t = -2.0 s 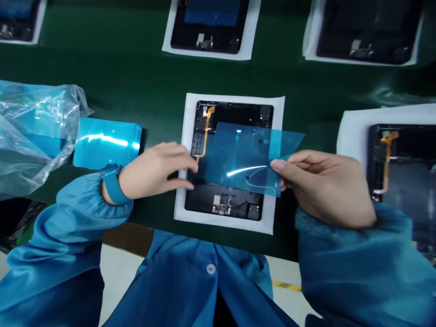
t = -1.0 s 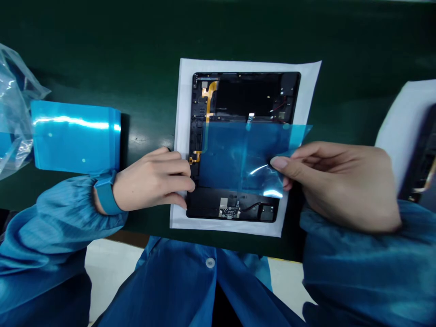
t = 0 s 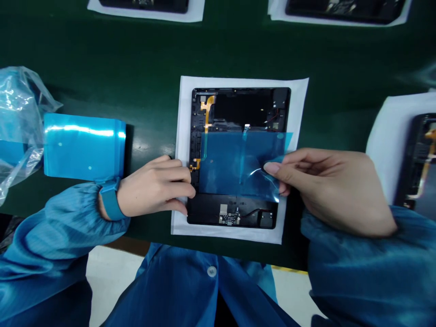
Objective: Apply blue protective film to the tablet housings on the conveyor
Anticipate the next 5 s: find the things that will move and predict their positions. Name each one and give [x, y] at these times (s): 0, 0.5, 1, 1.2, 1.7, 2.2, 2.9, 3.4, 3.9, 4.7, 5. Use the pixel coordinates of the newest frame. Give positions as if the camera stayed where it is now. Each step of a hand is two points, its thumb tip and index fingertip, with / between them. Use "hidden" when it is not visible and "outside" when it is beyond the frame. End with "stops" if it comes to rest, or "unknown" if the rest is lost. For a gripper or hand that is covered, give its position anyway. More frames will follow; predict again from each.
black tablet housing on white sheet: [237, 157] [237, 157] [237, 157] [237, 157] [237, 157] [237, 157] [237, 157] [217, 163] [219, 152] outside outside
black tablet housing on white sheet: [344, 8] [344, 8] [344, 8] [344, 8] [344, 8] [344, 8] [344, 8] [344, 8] [344, 8] outside outside
blue protective film: [243, 164] [237, 164] [233, 161] [231, 159] [226, 164] [226, 164] [226, 164] [226, 164] [220, 154] outside outside
left hand: [191, 208]/[189, 196] [193, 215]/[192, 194] [230, 167]/[253, 160] [228, 164]/[257, 153] [201, 193]/[199, 118] [198, 197]/[198, 117] [191, 197]/[193, 114] [225, 86]/[220, 74] [235, 52]/[226, 62] outside outside
right hand: [260, 169]/[273, 170] [258, 168]/[265, 154] [287, 150]/[280, 155] [285, 154]/[280, 157] [202, 175]/[206, 133] [218, 176]/[227, 136] [245, 171]/[251, 131] [275, 175]/[274, 152] [270, 176]/[267, 179] outside outside/[266, 2]

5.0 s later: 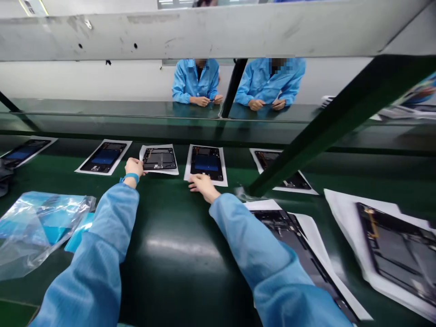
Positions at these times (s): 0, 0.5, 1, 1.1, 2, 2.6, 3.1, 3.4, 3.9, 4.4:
black tablet housing on white sheet: [160, 159] [156, 219] [180, 245] [180, 244] [182, 235] stops
blue protective film: hidden hidden [106, 231] [107, 231] [134, 254] hidden hidden hidden [151, 282] [160, 268]
pale blue film backing sheet: hidden hidden hidden hidden [137, 252] [156, 236] hidden hidden hidden hidden
left hand: [145, 160]/[140, 161] [131, 226]/[126, 227] [120, 229]/[107, 228] [120, 230]/[107, 229] [134, 256]/[127, 258] unknown
right hand: [186, 177]/[189, 177] [176, 215]/[172, 221] [196, 248]/[199, 245] [196, 248]/[200, 246] [125, 280]/[135, 246] [157, 249]/[165, 240] unknown

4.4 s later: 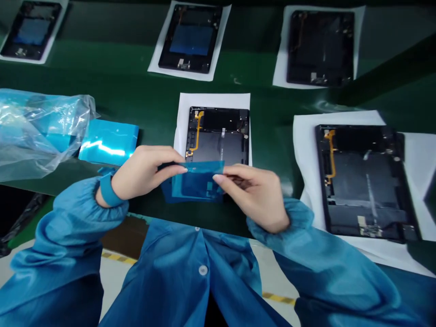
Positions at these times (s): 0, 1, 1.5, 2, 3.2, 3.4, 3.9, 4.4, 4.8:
blue protective film: [194, 182] [227, 155] [228, 157] [228, 158] [226, 158] [226, 158] [223, 157] [219, 153] [218, 154]
left hand: [188, 168]/[187, 165] [189, 189]/[185, 182] [189, 190]/[186, 183] [189, 189]/[186, 182] [188, 189]/[186, 182] [189, 189]/[186, 182] [189, 190]/[189, 178] [207, 150]/[222, 149] [209, 150]/[232, 142]
right hand: [215, 176]/[216, 177] [240, 149]/[246, 152] unknown

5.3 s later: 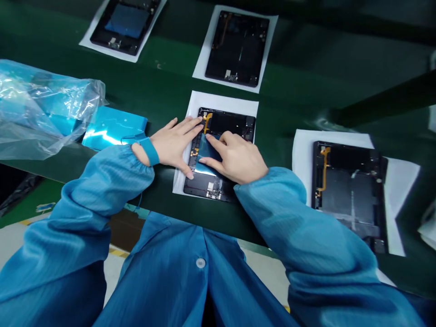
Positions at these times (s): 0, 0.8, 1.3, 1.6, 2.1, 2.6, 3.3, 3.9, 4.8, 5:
black tablet housing on white sheet: [220, 156] [220, 156] [220, 156] [217, 154] [216, 156] [233, 97] [273, 49] [267, 52] stops
black tablet housing on white sheet: [238, 48] [238, 48] [238, 48] [238, 48] [238, 48] [238, 48] [182, 23] [192, 135] [215, 165] [215, 165]
blue protective film: [217, 156] [217, 156] [217, 156] [217, 156] [217, 154] [232, 101] [276, 47] [268, 52] stops
right hand: [201, 157]/[208, 134] [198, 194]/[203, 167] [226, 181]/[232, 159] [237, 156]/[239, 141] [245, 154]/[251, 136] unknown

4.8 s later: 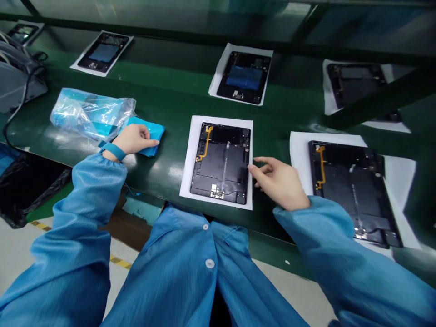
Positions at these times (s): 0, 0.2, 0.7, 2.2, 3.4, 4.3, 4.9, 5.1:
blue protective film: [146, 135] [145, 135] [146, 135] [144, 140] [225, 163] [232, 163] stops
left hand: [158, 143]/[146, 142] [159, 145]/[146, 142] [158, 142]/[147, 143] [126, 142]/[122, 146] [198, 144]/[200, 136] [199, 177]/[195, 175] stops
right hand: [248, 166]/[251, 162] [252, 165]/[256, 159] [236, 170]/[235, 164] [139, 221]/[138, 218] [239, 164]/[242, 164] [243, 162]/[249, 163] stops

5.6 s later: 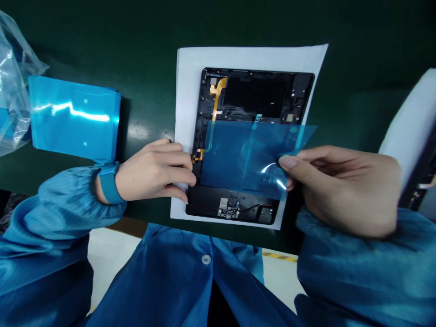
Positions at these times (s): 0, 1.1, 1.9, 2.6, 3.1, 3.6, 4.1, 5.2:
black tablet housing on white sheet: [247, 146] [247, 146] [247, 146] [247, 146] [247, 146] [247, 146] [247, 146] [225, 155]
blue protective film: [251, 158] [247, 159] [245, 160] [246, 160] [239, 160] stops
left hand: [195, 201]/[189, 184] [192, 200]/[190, 184] [209, 176]/[208, 165] [223, 157]/[257, 137] [201, 190]/[209, 108] [201, 193]/[211, 109] [199, 195]/[209, 105] [234, 70]/[226, 76]
right hand: [276, 159]/[283, 161] [273, 159]/[278, 159] [265, 167]/[276, 154] [272, 173]/[263, 160] [206, 197]/[210, 150] [214, 221]/[214, 174] [257, 215]/[259, 170] [285, 163]/[296, 128]

